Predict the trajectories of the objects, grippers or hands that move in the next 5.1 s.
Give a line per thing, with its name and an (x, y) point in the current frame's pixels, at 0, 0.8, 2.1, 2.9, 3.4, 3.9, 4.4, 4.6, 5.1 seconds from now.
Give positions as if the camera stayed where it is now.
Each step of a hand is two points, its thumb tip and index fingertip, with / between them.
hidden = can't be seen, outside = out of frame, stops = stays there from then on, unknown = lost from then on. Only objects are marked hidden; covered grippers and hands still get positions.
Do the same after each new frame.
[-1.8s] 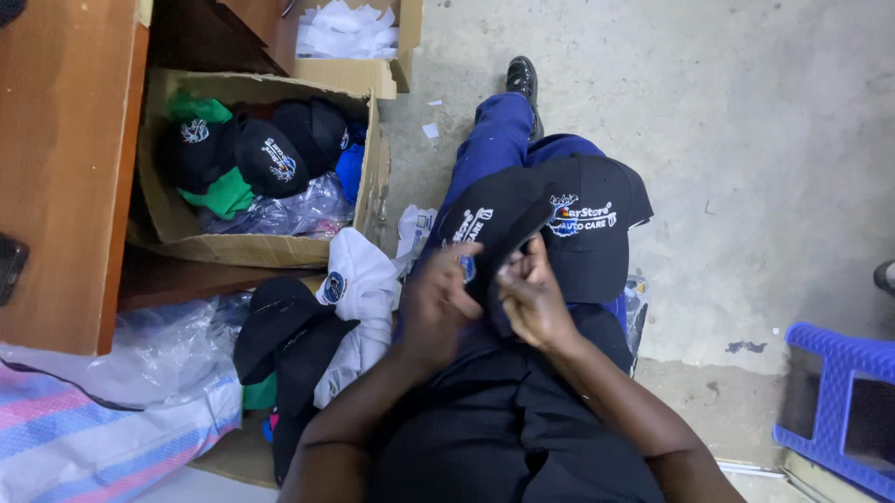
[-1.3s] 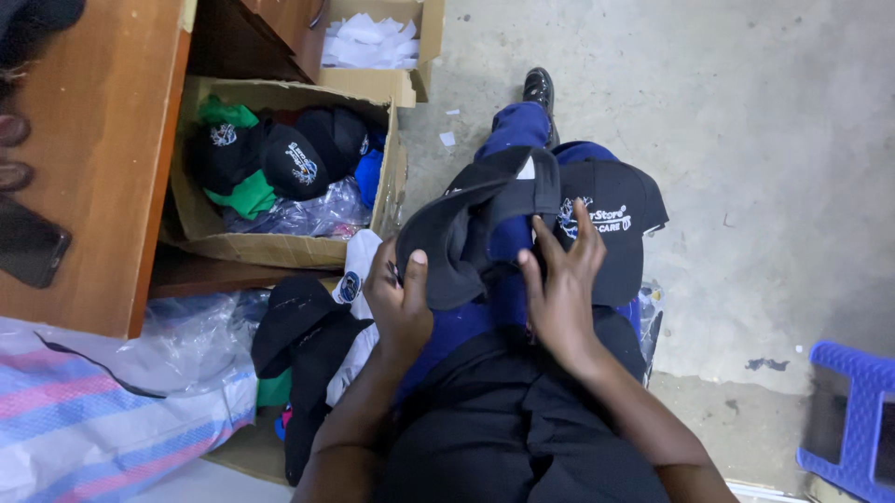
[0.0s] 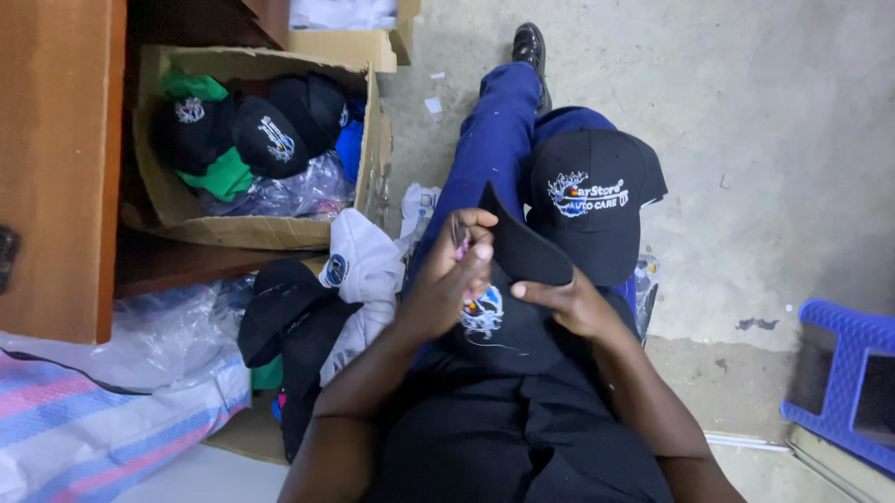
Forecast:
black cap with embroidered logo: (515, 282) (546, 308) (546, 332) (540, 333) (540, 332) (542, 330) (543, 317) stops
small pink-handled thread snips: (460, 240) (487, 301) (495, 382) (488, 387) (491, 385) (496, 385) (498, 387) (503, 391) (498, 379)
left hand: (487, 256)/(489, 227) (500, 366)/(495, 300) (493, 399)/(500, 383) (475, 404)/(501, 392) (483, 405)/(501, 391) (489, 404)/(504, 386) (496, 412)/(501, 391) (500, 405)/(510, 382) (495, 403)/(501, 383)
right hand: (514, 302)/(515, 265) (551, 342)/(555, 295) (557, 384)/(552, 345) (553, 383)/(543, 349) (550, 382)/(541, 341) (550, 383)/(542, 345) (558, 369)/(553, 337) stops

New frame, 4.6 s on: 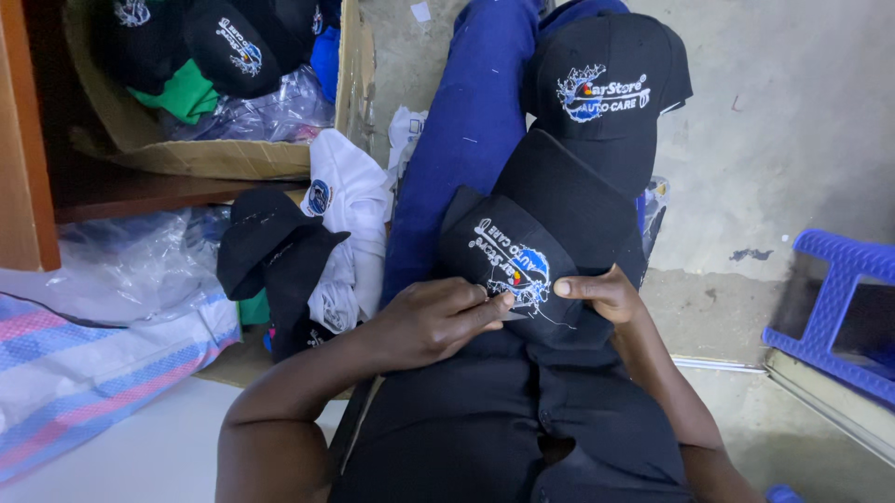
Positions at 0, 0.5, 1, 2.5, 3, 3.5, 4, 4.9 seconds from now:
small pink-handled thread snips: (503, 312) (498, 301) (497, 301) (498, 311) (492, 305) (498, 308) (500, 305) (498, 287)
left hand: (500, 327)/(511, 303) (494, 326)/(501, 304) (490, 320)/(503, 298) (494, 331)/(503, 313) (485, 325)/(497, 312) (494, 330)/(505, 304) (497, 323)/(504, 302) (487, 311)/(504, 274)

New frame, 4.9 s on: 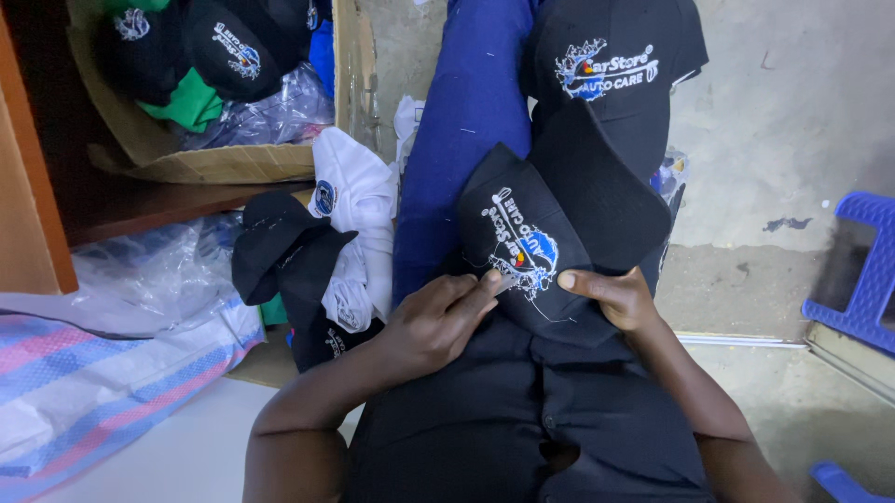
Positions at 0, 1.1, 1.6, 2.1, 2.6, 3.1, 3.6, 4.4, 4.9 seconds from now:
black cap with embroidered logo: (559, 226) (564, 225) (577, 224) (580, 223) (573, 219) (558, 223) (567, 221) stops
left hand: (490, 309)/(503, 272) (494, 301)/(499, 267) (482, 297)/(499, 265) (490, 294)/(502, 265) (507, 319)/(504, 289) (512, 315)/(517, 284) (501, 320)/(509, 290) (505, 306)/(510, 274) (503, 323)/(509, 293)

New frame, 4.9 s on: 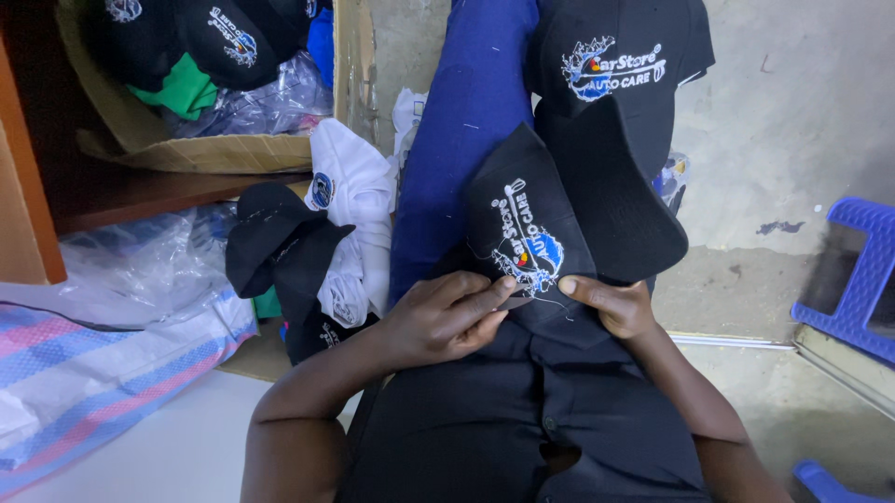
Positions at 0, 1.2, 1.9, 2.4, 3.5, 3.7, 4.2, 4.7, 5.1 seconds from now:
black cap with embroidered logo: (571, 221) (569, 223) (559, 224) (559, 224) (556, 226) (554, 226) (552, 227) (553, 225) (558, 220)
small pink-handled thread snips: (509, 299) (506, 289) (489, 276) (492, 284) (498, 283) (488, 283) stops
left hand: (506, 321)/(513, 291) (502, 312)/(504, 284) (488, 304)/(513, 282) (500, 304)/(513, 281) (502, 298)/(512, 276) (492, 301)/(506, 282) (495, 298)/(510, 284) (484, 296)/(499, 293) (485, 303)/(491, 283)

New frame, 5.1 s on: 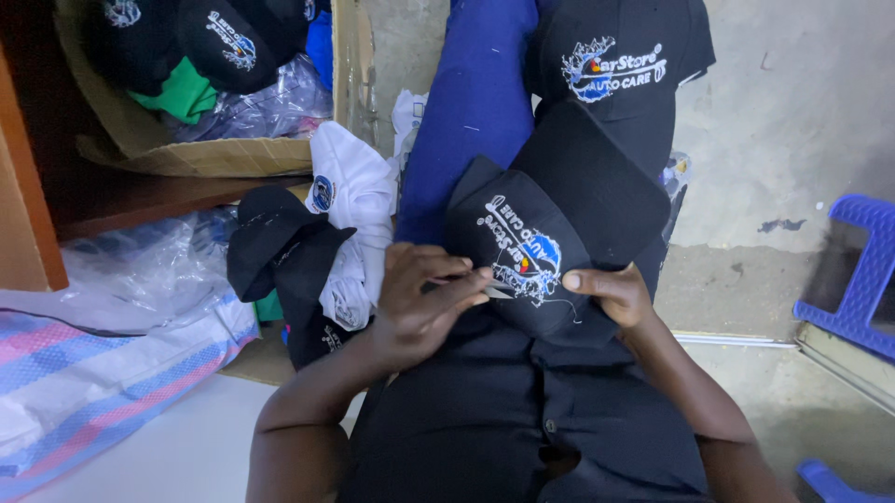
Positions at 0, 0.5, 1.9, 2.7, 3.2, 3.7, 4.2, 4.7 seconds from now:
left hand: (483, 304)/(490, 284) (491, 299)/(501, 286) (494, 321)/(508, 296) (494, 319)/(504, 288) (495, 318)/(513, 294) (491, 310)/(506, 289) (491, 323)/(506, 295) (488, 322)/(502, 302)
right hand: (570, 288)/(566, 245) (566, 295)/(564, 257) (563, 298)/(560, 262) (559, 296)/(556, 256) (559, 299)/(560, 253) (560, 295)/(559, 247) (559, 292)/(555, 243) (555, 299)/(552, 251)

